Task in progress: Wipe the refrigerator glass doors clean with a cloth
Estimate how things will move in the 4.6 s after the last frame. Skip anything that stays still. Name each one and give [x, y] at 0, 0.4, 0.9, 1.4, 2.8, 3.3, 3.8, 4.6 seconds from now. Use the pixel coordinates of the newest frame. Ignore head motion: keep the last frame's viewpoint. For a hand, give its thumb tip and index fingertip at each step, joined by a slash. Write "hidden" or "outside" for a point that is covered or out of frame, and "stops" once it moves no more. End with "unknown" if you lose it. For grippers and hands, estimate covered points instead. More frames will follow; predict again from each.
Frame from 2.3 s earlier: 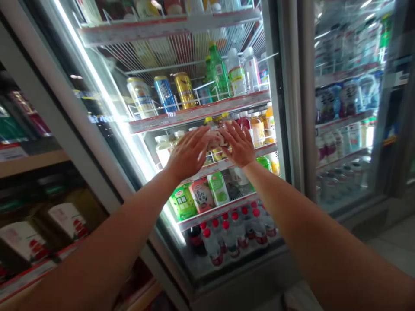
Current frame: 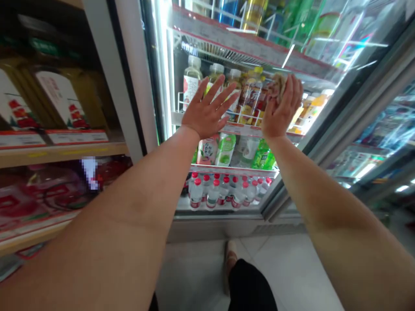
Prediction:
crumpled beige cloth: [278, 86] [271, 84] [276, 93] [296, 114] [315, 86] [303, 136] [293, 80] [247, 109]
left hand: [225, 118]/[238, 94] [227, 116]/[239, 93] [226, 116]/[239, 94] [226, 115]/[239, 93] [225, 127]/[239, 93] [230, 124]/[239, 91] [228, 127]/[239, 93] [227, 117]/[237, 94]
right hand: [274, 102]/[286, 77] [268, 98]/[276, 72] [276, 106]/[284, 81] [286, 124]/[302, 111] [305, 100]/[323, 84] [296, 141]/[309, 136] [285, 96]/[298, 74] [249, 120]/[244, 99]

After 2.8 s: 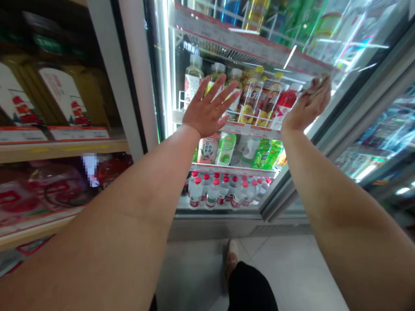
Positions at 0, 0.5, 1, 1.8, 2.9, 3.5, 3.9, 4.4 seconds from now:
crumpled beige cloth: [316, 86] [304, 137] [294, 80] [248, 109] [291, 96] [246, 115] [271, 71] [317, 93]
left hand: [226, 125]/[240, 92] [231, 122]/[240, 90] [229, 126]/[240, 92] [228, 115]/[238, 93] stops
right hand: [306, 101]/[325, 84] [296, 142]/[309, 137] [286, 96]/[299, 74] [249, 120]/[245, 98] [291, 107]/[301, 87] [251, 121]/[245, 102] [275, 83]/[278, 61] [307, 108]/[321, 95]

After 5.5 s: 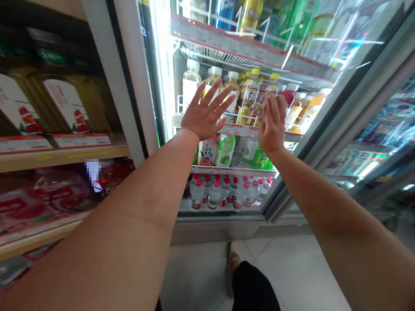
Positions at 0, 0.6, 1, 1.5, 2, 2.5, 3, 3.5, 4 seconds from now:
crumpled beige cloth: [261, 111] [305, 105] [280, 86] [293, 61] [319, 100] [256, 112] [328, 78] [319, 75] [231, 107]
right hand: [264, 117]/[265, 96] [296, 116]/[310, 101] [280, 100]/[286, 78] [290, 75]/[301, 49] [311, 111]/[325, 101] [258, 120]/[256, 100] [316, 92]/[331, 81] [310, 87]/[324, 73] [234, 119]/[227, 98]

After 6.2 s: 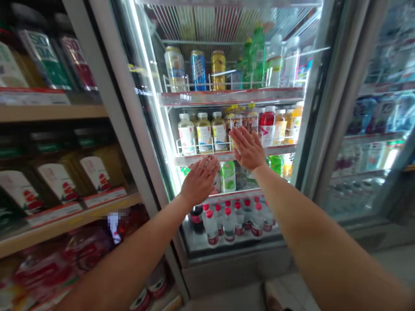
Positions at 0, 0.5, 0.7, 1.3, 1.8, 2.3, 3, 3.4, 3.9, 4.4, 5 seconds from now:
crumpled beige cloth: [211, 162] [220, 169] [198, 126] [206, 133] [216, 135] [219, 122] [218, 123] [212, 141] [216, 146] [208, 126] [220, 163]
left hand: [212, 175]/[222, 166] [210, 170]/[229, 169] [195, 141]/[208, 128] [199, 139]/[214, 128] [205, 138]/[219, 126] [210, 124]/[225, 121] [206, 125]/[222, 119] [201, 144]/[217, 141] [208, 150]/[222, 149] [203, 139]/[217, 130] [209, 163]/[223, 166]

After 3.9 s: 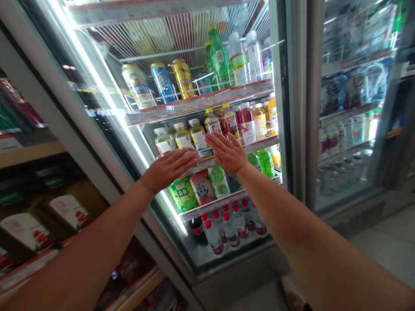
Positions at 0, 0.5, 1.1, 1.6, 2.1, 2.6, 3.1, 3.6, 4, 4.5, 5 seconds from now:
crumpled beige cloth: [193, 157] [178, 139] [201, 173] [181, 151] [179, 153] [201, 175] [175, 141] [198, 152] [206, 168] [177, 144] [174, 143]
left hand: [185, 163]/[199, 159] [176, 153]/[188, 141] [189, 176]/[204, 176] [177, 163]/[189, 154] [174, 165]/[185, 154] [189, 180]/[206, 179] [177, 155]/[183, 139] [195, 162]/[202, 147] [194, 171]/[207, 162] [177, 157]/[185, 143] [175, 161]/[180, 145]
right hand: [215, 152]/[206, 139] [216, 152]/[207, 139] [216, 152]/[207, 138] [216, 152]/[207, 138] [217, 152]/[205, 138] [217, 152]/[204, 139] [217, 152]/[205, 138] [217, 152]/[205, 138] [217, 152]/[205, 138] [218, 152]/[206, 139] [226, 142]/[227, 123]

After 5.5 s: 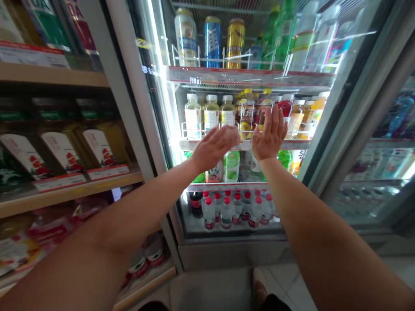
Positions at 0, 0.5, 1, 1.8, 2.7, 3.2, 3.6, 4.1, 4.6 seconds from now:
crumpled beige cloth: [231, 136] [229, 131] [208, 109] [224, 105] [248, 67] [243, 60] [215, 90] [229, 88] [238, 83]
left hand: [224, 141]/[239, 137] [220, 141]/[238, 138] [203, 125]/[214, 110] [213, 113]/[224, 98] [210, 109]/[215, 88] [210, 110]/[214, 84] stops
right hand: [256, 129]/[267, 109] [256, 129]/[267, 109] [256, 130]/[268, 109] [241, 126]/[238, 101] [244, 97]/[240, 70] [247, 85]/[238, 68] [218, 109]/[209, 90] [232, 106]/[224, 89] [242, 98]/[239, 80]

